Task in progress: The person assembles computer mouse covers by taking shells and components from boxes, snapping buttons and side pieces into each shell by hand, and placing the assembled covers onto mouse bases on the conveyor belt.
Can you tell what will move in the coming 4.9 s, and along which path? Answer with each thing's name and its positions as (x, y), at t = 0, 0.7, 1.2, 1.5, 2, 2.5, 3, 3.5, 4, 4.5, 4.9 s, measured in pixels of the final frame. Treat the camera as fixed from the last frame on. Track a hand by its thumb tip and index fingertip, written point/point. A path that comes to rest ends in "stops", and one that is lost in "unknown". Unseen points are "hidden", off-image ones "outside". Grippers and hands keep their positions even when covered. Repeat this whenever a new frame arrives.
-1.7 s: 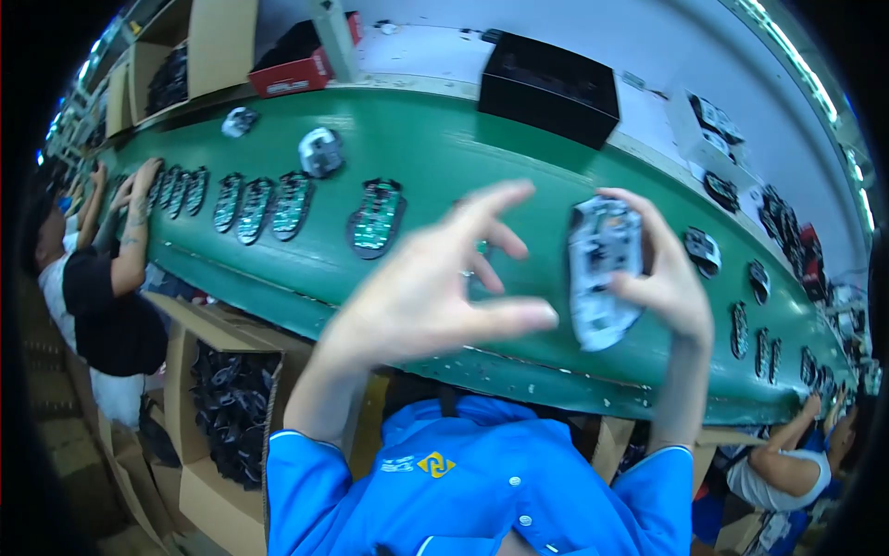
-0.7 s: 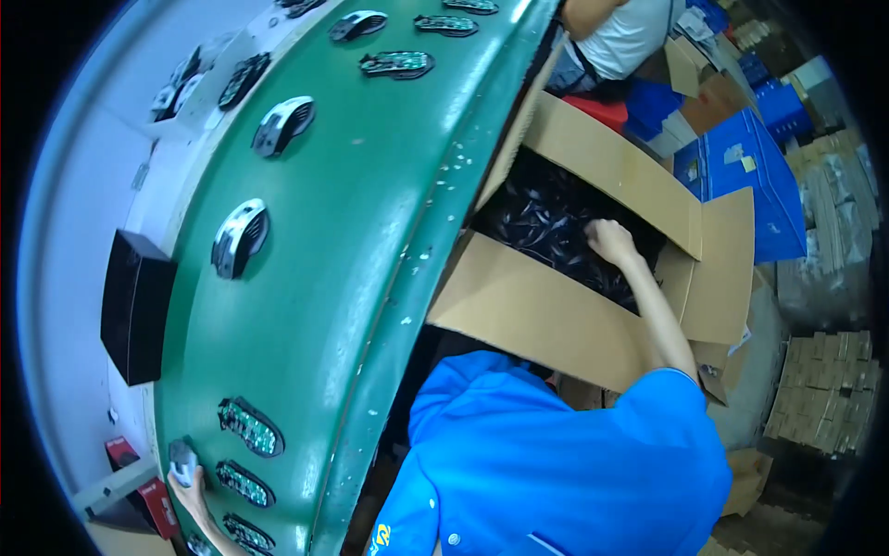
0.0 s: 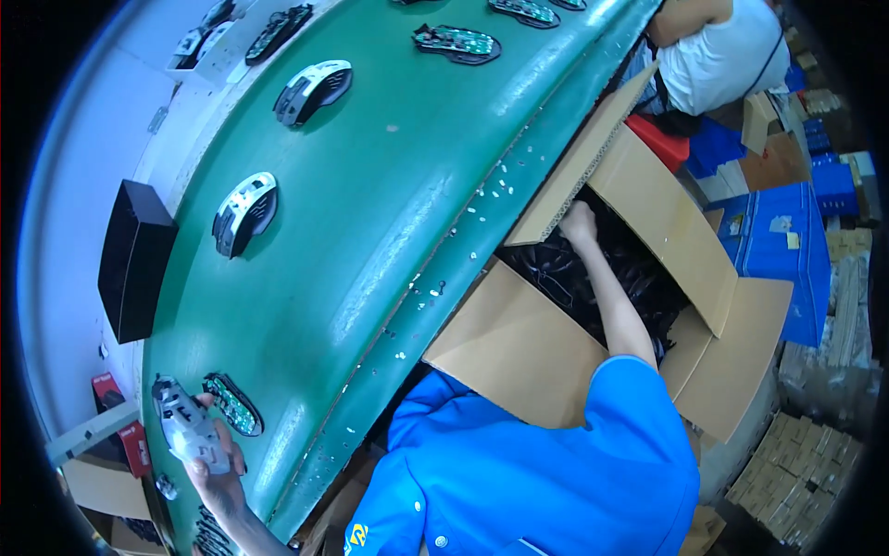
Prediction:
white and black mouse shell: (189, 425) (240, 450) (230, 458) (237, 465) (236, 474) (236, 479) (243, 488) (250, 468) (224, 483) (216, 487) (210, 484)
curved black side piece: hidden (277, 455) (261, 469) (269, 475) (273, 486) (271, 489) (274, 496) (280, 476) (250, 491) (219, 499) (214, 495)
left hand: (195, 456)/(181, 394) (305, 507)/(207, 406) (294, 482)/(192, 436) (298, 489)/(220, 442) (297, 491)/(211, 463) (292, 493)/(207, 467) (294, 498)/(218, 468) (297, 486)/(233, 445) (247, 504)/(228, 444) (211, 517)/(216, 469) (206, 510)/(209, 462)
right hand: (546, 213)/(558, 208) (259, 438)/(236, 394) (253, 458)/(239, 442) (266, 458)/(238, 444) (272, 473)/(245, 462) (270, 474)/(240, 455) (280, 518)/(193, 425) (277, 489)/(213, 417) (236, 492)/(193, 448) (128, 251)/(128, 240) (137, 263)/(139, 249)

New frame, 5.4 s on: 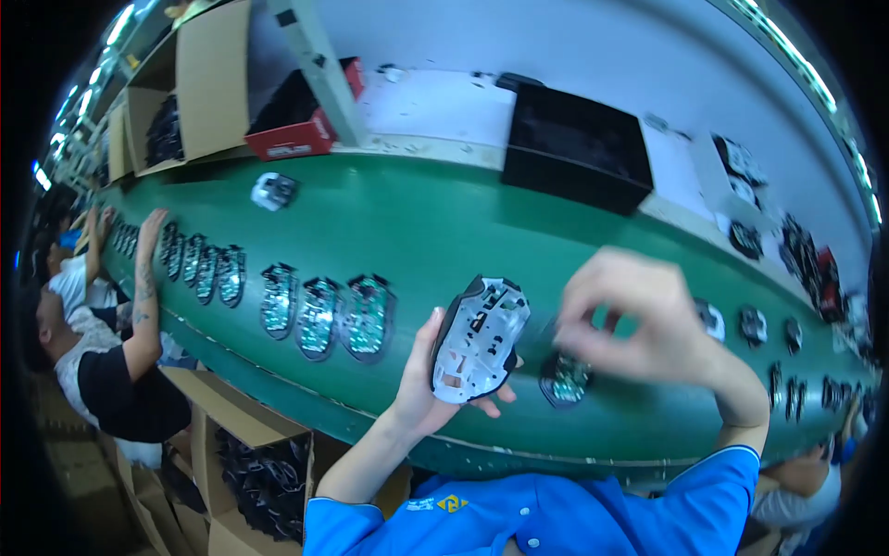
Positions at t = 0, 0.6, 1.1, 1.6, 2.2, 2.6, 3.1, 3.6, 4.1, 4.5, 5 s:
white and black mouse shell: (479, 339) (541, 451) (536, 461) (554, 442) (555, 427) (571, 434) (574, 443) (686, 303) (666, 326) stops
white and black mouse shell: (274, 192) (274, 192) (274, 192) (274, 192) (274, 192) (274, 192) (274, 192) (274, 192) (283, 183) (294, 183) (289, 214)
small black button piece: hidden (548, 472) (554, 448) (559, 438) (559, 418) (569, 432) (569, 443) hidden hidden hidden hidden
left hand: (427, 308)/(506, 320) (542, 456)/(564, 415) (543, 460)/(558, 417) (541, 440)/(555, 409) (541, 427)/(551, 392) (534, 458)/(547, 401) (536, 458)/(555, 404) (238, 236)/(220, 208) (284, 197)/(283, 161) (296, 192)/(280, 174) (238, 183)/(315, 166)
right hand: (571, 334)/(575, 324) (596, 472)/(598, 465) (586, 474)/(581, 462) (563, 462)/(576, 406) (560, 434)/(631, 385) (561, 451)/(628, 392) (558, 457)/(630, 411) (692, 316)/(697, 271) (703, 549)/(722, 500) (618, 547)/(631, 543) (640, 491)/(648, 497)

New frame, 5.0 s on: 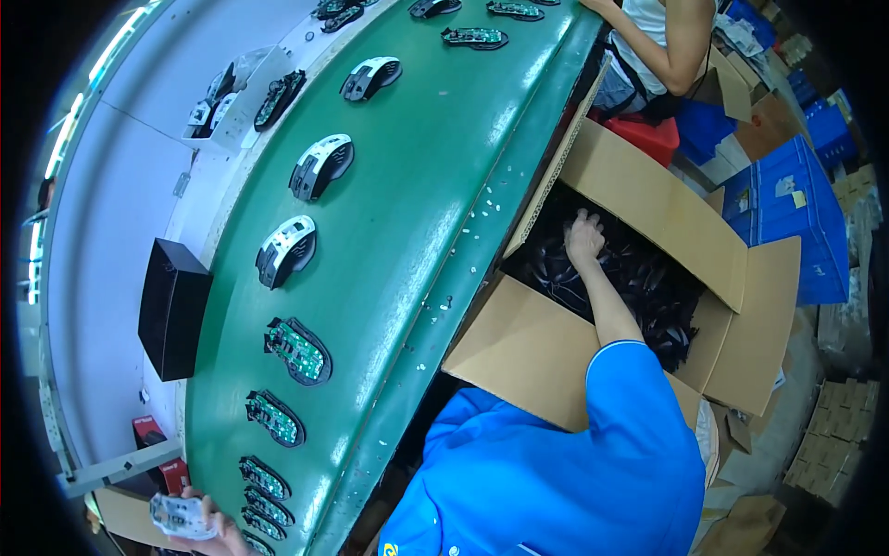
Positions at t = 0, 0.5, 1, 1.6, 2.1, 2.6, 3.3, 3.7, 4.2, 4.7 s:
white and black mouse shell: (183, 517) (221, 491) (238, 488) (273, 478) (283, 480) (275, 480) (277, 493) (275, 504) (273, 511) (266, 499)
curved black side piece: hidden hidden (582, 280) (291, 517) (274, 519) (274, 501) (280, 520) (289, 527) (290, 536) (281, 515)
left hand: (174, 533)/(172, 491) (205, 509)/(209, 460) (262, 509)/(248, 457) (324, 529)/(251, 444) (304, 522)/(271, 450) (286, 528)/(282, 457) (319, 544)/(246, 472) (323, 537)/(246, 495) (322, 536)/(241, 508) (303, 529)/(243, 501)
right hand: (568, 225)/(580, 215) (576, 228)/(576, 225) (592, 262)/(584, 257) (289, 512)/(283, 501) (291, 524)/(265, 523) (294, 491)/(249, 500) (291, 502)/(256, 523) (278, 516)/(251, 514) (284, 538)/(210, 478) (268, 522)/(235, 465)

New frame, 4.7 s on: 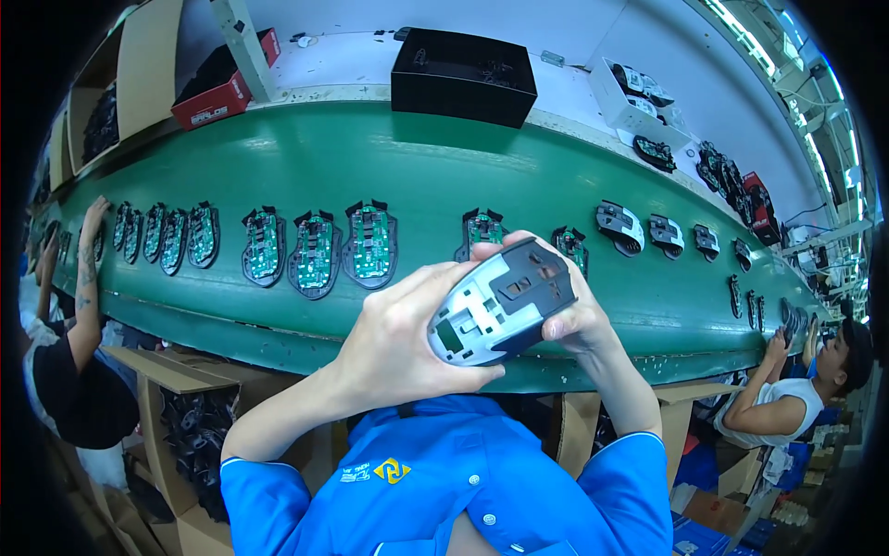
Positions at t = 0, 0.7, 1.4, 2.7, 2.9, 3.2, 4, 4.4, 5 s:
white and black mouse shell: (500, 302) (497, 294) (497, 298) (477, 321) (474, 327) (463, 334) (466, 291) (449, 308) (299, 250)
curved black side piece: (521, 339) (515, 321) (528, 332) (512, 303) (510, 311) (503, 314) (484, 324) (463, 354) (302, 284)
left hand: (484, 365)/(480, 267) (488, 361)/(476, 268) (482, 359)/(476, 252) (491, 326)/(488, 268) (489, 332)/(487, 267) (483, 337)/(488, 267) (449, 384)/(444, 222) (447, 377)/(445, 251) (273, 277)/(308, 226)
right hand: (547, 338)/(497, 237) (532, 303)/(500, 232) (501, 345)/(503, 225) (487, 296)/(488, 271) (481, 301)/(484, 278) (480, 313)/(477, 293) (520, 319)/(498, 240) (469, 382)/(474, 234) (445, 184)/(447, 121)

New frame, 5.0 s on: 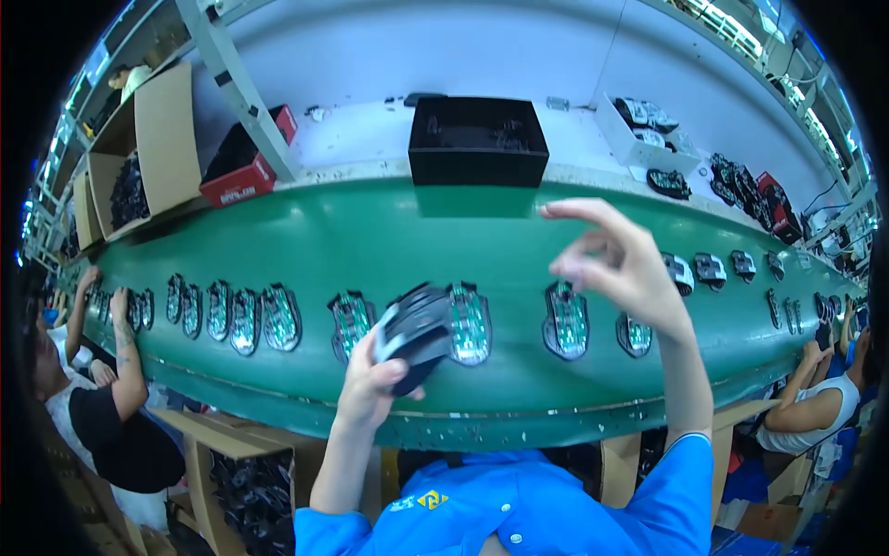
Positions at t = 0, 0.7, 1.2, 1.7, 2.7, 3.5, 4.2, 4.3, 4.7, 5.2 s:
white and black mouse shell: (414, 336) (328, 341) (326, 340) (313, 340) (446, 332) (478, 400) (477, 410) (477, 408) (492, 378) (483, 342)
curved black side piece: (421, 368) (349, 364) (345, 352) (333, 355) hidden hidden hidden hidden hidden hidden
small black button piece: hidden hidden hidden hidden (466, 343) (479, 412) (483, 407) (486, 398) (497, 360) (483, 326)
left hand: (400, 366)/(412, 310) (326, 365)/(334, 336) (321, 354)/(334, 332) (306, 356)/(331, 331) (395, 308)/(467, 309) (472, 388)/(492, 360) (477, 403)/(490, 367) (487, 396)/(498, 360) (489, 374)/(494, 332) (476, 337)/(476, 302)
right hand: (563, 271)/(552, 211) (444, 150)/(460, 143) (463, 139)/(466, 137) (476, 114)/(480, 113) (486, 337)/(469, 299) (542, 423)/(515, 404) (536, 410)/(516, 389) (543, 408)/(522, 394) (510, 381)/(503, 305) (497, 386)/(538, 255)

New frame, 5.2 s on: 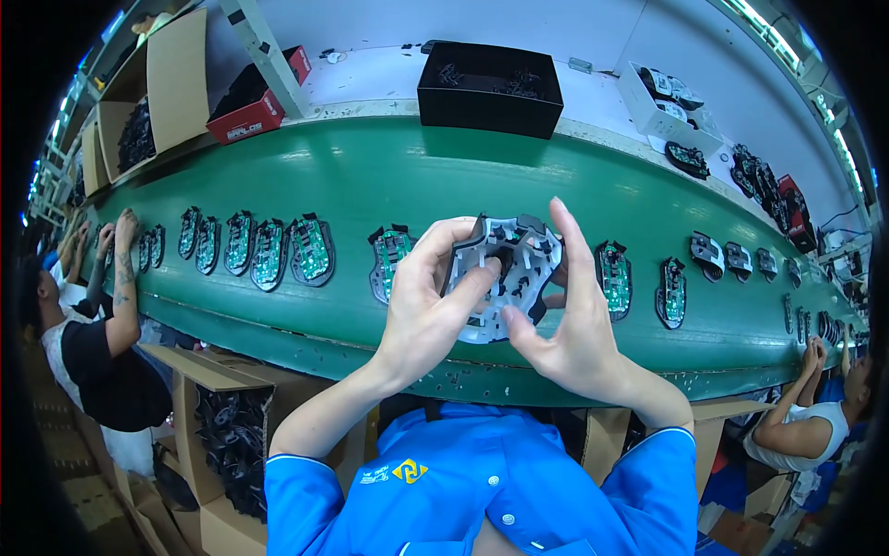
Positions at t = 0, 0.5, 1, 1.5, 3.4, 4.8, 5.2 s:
white and black mouse shell: (503, 275) (520, 276) (527, 277) (534, 274) (586, 197) stops
small black button piece: (503, 261) (517, 262) (523, 264) (529, 261) hidden hidden hidden
left hand: (496, 270)/(498, 239) (506, 280)/(506, 237) (497, 301)/(492, 230) (500, 292)/(501, 220) (325, 312)/(319, 270) (354, 258)/(355, 234) (336, 263)/(359, 263)
right hand: (510, 316)/(557, 204) (515, 292)/(564, 208) (521, 297)/(566, 213) (521, 298)/(572, 219) unknown

